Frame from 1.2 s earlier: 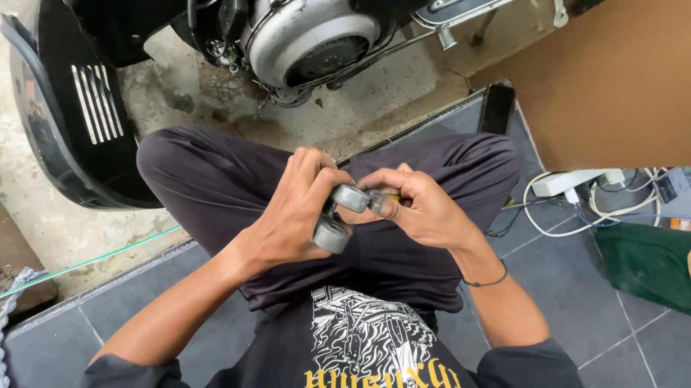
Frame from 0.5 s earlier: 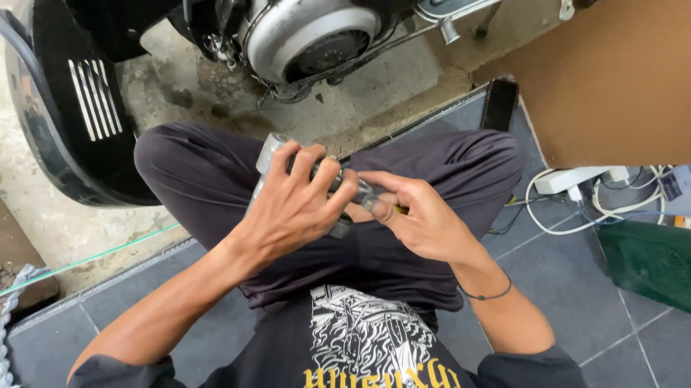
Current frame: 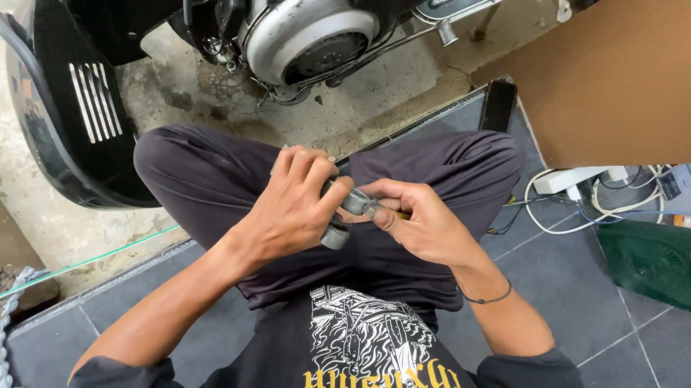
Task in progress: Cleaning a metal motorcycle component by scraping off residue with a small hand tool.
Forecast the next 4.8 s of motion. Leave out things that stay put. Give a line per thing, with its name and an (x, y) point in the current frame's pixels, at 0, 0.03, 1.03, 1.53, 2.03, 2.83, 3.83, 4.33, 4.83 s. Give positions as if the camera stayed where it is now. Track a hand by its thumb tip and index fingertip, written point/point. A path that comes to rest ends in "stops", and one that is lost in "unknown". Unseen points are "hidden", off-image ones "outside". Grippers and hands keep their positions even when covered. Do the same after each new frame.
gray cast metal linkage with shaft: (322, 197) (320, 196) (327, 218) (317, 207) (329, 190) (367, 213) (365, 186) (363, 194) (391, 209)
small yellow scraping tool: (397, 213) (397, 214) hidden hidden hidden hidden (428, 203) (439, 213) (466, 225)
left hand: (345, 191)/(347, 179) (343, 187)/(346, 179) (340, 220)/(354, 187) (334, 216)/(333, 184) (344, 206)/(333, 169) (306, 231)/(379, 170) (328, 216)/(367, 126) (334, 226)/(365, 136) (372, 245)/(397, 152)
right hand: (371, 208)/(353, 197) (370, 209)/(351, 195) (420, 178)/(390, 153) (497, 118)/(508, 109) (580, 120)/(549, 108) (372, 237)/(380, 181) (392, 183)/(396, 187) (396, 190)/(400, 203) (428, 195)/(435, 213)

